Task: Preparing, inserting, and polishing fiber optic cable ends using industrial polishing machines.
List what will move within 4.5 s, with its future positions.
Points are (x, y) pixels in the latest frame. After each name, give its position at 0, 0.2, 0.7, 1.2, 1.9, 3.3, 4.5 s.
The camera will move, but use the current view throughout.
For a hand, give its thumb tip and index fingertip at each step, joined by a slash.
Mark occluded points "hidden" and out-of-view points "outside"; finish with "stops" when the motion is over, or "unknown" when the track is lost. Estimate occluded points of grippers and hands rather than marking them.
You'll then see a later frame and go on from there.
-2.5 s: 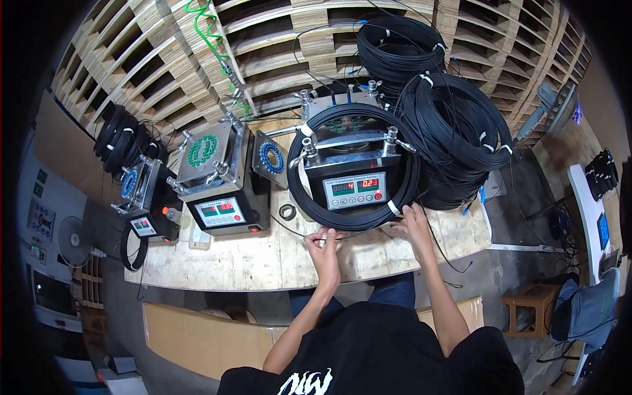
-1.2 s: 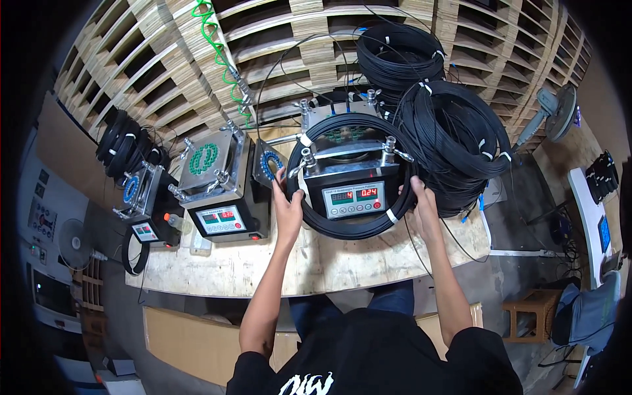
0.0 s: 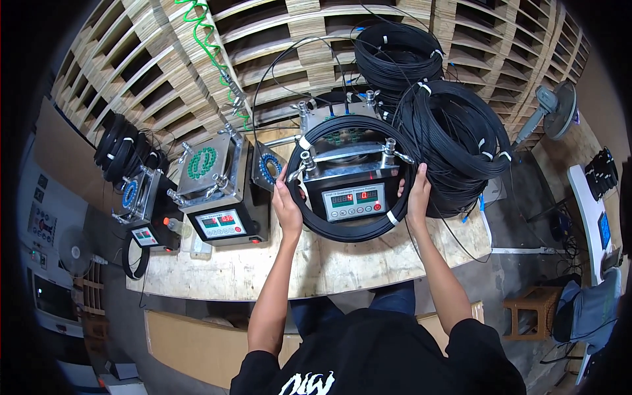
left hand: (278, 181)/(287, 166) (275, 178)/(267, 162) (241, 156)/(251, 147) (245, 153)/(244, 140) (235, 135)/(238, 130) (286, 122)/(291, 119) (265, 129)/(291, 121)
right hand: (425, 165)/(404, 174) (422, 164)/(412, 176) (434, 174)/(433, 184) (440, 157)/(450, 170) (398, 45)/(395, 36) (392, 111)/(385, 103) (403, 100)/(381, 101)

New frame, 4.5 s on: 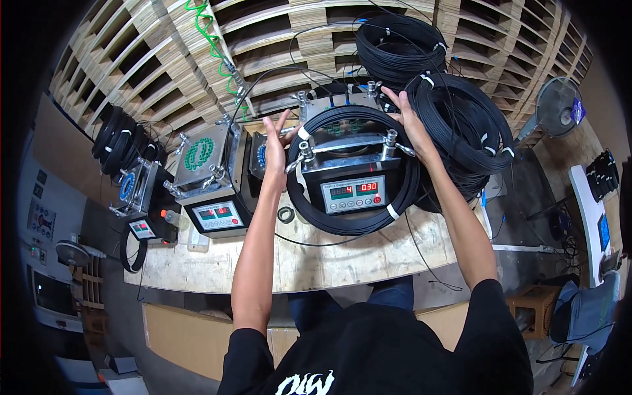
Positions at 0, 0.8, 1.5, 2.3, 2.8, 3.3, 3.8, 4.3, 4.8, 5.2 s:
left hand: (262, 118)/(290, 111) (268, 119)/(295, 116) (295, 126)/(302, 121) (296, 128)/(303, 125) (294, 128)/(302, 125) (287, 94)/(289, 107) (301, 90)/(304, 95) (290, 103)/(292, 108) (300, 152)/(286, 158) (296, 164)/(288, 165)
right hand: (405, 90)/(382, 91) (407, 91)/(385, 91) (377, 72)/(378, 75) (370, 84)/(376, 90) (363, 73)/(352, 84) (377, 85)/(373, 83) (395, 108)/(388, 106) stops

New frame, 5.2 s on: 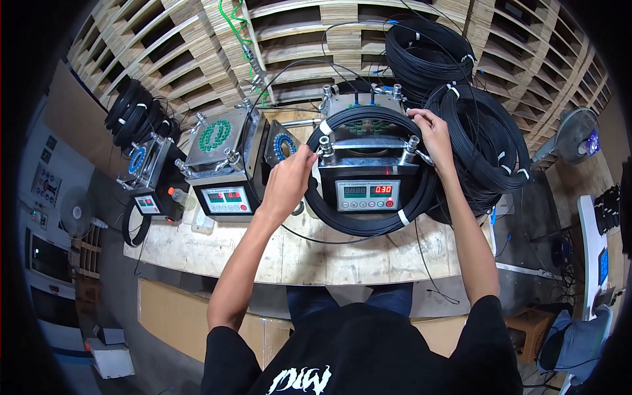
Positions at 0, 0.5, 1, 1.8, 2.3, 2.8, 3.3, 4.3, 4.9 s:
left hand: (314, 157)/(306, 158) (352, 155)/(341, 157) (307, 144)/(308, 136) (307, 141)/(313, 131) (308, 141)/(314, 132) (310, 142)/(313, 133) (307, 141)/(308, 126) (362, 104)/(359, 101) (372, 81)/(357, 81)
right hand: (416, 115)/(408, 113) (416, 116)/(408, 114) (424, 157)/(433, 164) (423, 161)/(430, 162) (422, 161)/(428, 161) (391, 158)/(392, 150) (412, 153)/(404, 146) (370, 102)/(371, 96) (369, 97)/(369, 91)

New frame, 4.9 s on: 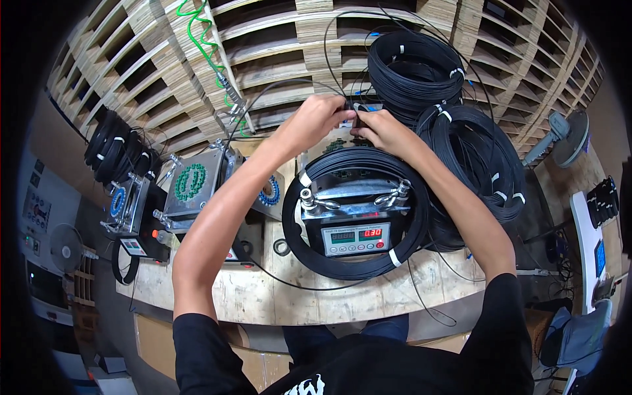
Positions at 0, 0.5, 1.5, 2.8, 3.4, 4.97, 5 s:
black fiber cable coil with white tape: (355, 213) (355, 213) (355, 213) (353, 213) (358, 208) (354, 330) (354, 329)
left hand: (355, 116)/(338, 116) (277, 126)/(282, 129) (250, 243)/(271, 219) (301, 224)/(286, 223) (295, 219)/(290, 217) (307, 327)/(306, 331) (308, 326)/(307, 331)
right hand: (353, 131)/(352, 123) (404, 118)/(389, 92) (454, 214)/(453, 195) (410, 213)/(428, 208) (419, 209)/(433, 206) (404, 324)/(413, 307) (404, 324)/(412, 308)

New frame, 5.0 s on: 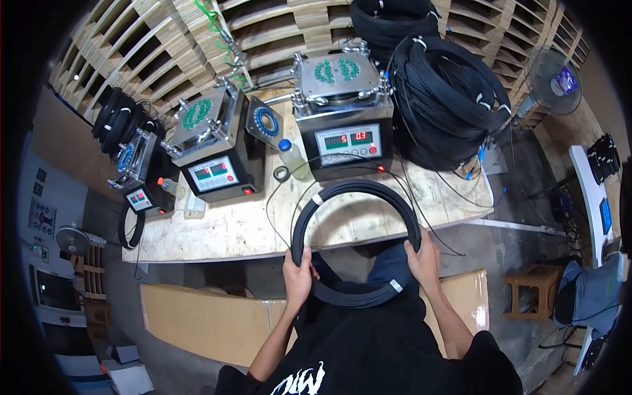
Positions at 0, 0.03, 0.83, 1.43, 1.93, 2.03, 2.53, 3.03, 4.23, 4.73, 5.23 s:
black fiber cable coil with white tape: (355, 243) (355, 244) (359, 240) (358, 234) (357, 229) stops
square metal polishing fixture plate: (337, 73) (337, 73) (337, 73) (337, 73) (337, 73) (337, 73) (339, 79) (337, 72) (294, 44) stops
left hand: (307, 247)/(306, 255) (308, 247)/(308, 256) (289, 256)/(293, 250) (291, 257)/(303, 257) (283, 258)/(273, 275) (272, 243)/(261, 252) (333, 110)/(320, 101) (324, 101)/(326, 93) (286, 71)/(280, 70) (286, 74)/(280, 72) (227, 47)/(215, 57)
right hand: (409, 243)/(416, 225) (408, 244)/(415, 228) (407, 238)/(415, 223) (407, 224)/(415, 214) (412, 214)/(416, 209) (417, 209)/(418, 203) (367, 75)/(373, 76) (366, 67)/(363, 67) (383, 77)/(379, 85) (379, 82)/(376, 87) (385, 87)/(386, 95)

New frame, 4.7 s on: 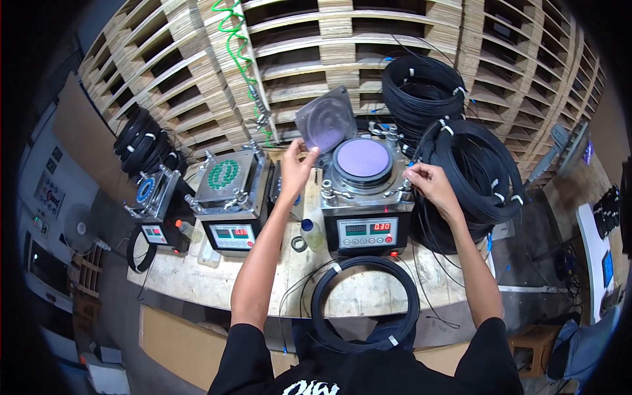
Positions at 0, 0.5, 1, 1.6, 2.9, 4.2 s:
metal air gun on green hose: (262, 114) (262, 114) (272, 109) (298, 87) (424, 125) (452, 127)
left hand: (317, 150)/(312, 145) (261, 101)/(248, 108) (278, 96)/(272, 104) (291, 54)/(301, 63) (320, 147)/(312, 148) (320, 147)/(316, 139)
right hand: (406, 174)/(403, 178) (412, 180)/(411, 186) (423, 179)/(424, 187) (410, 176)/(410, 179) (397, 114)/(392, 112) (433, 121)/(429, 114)

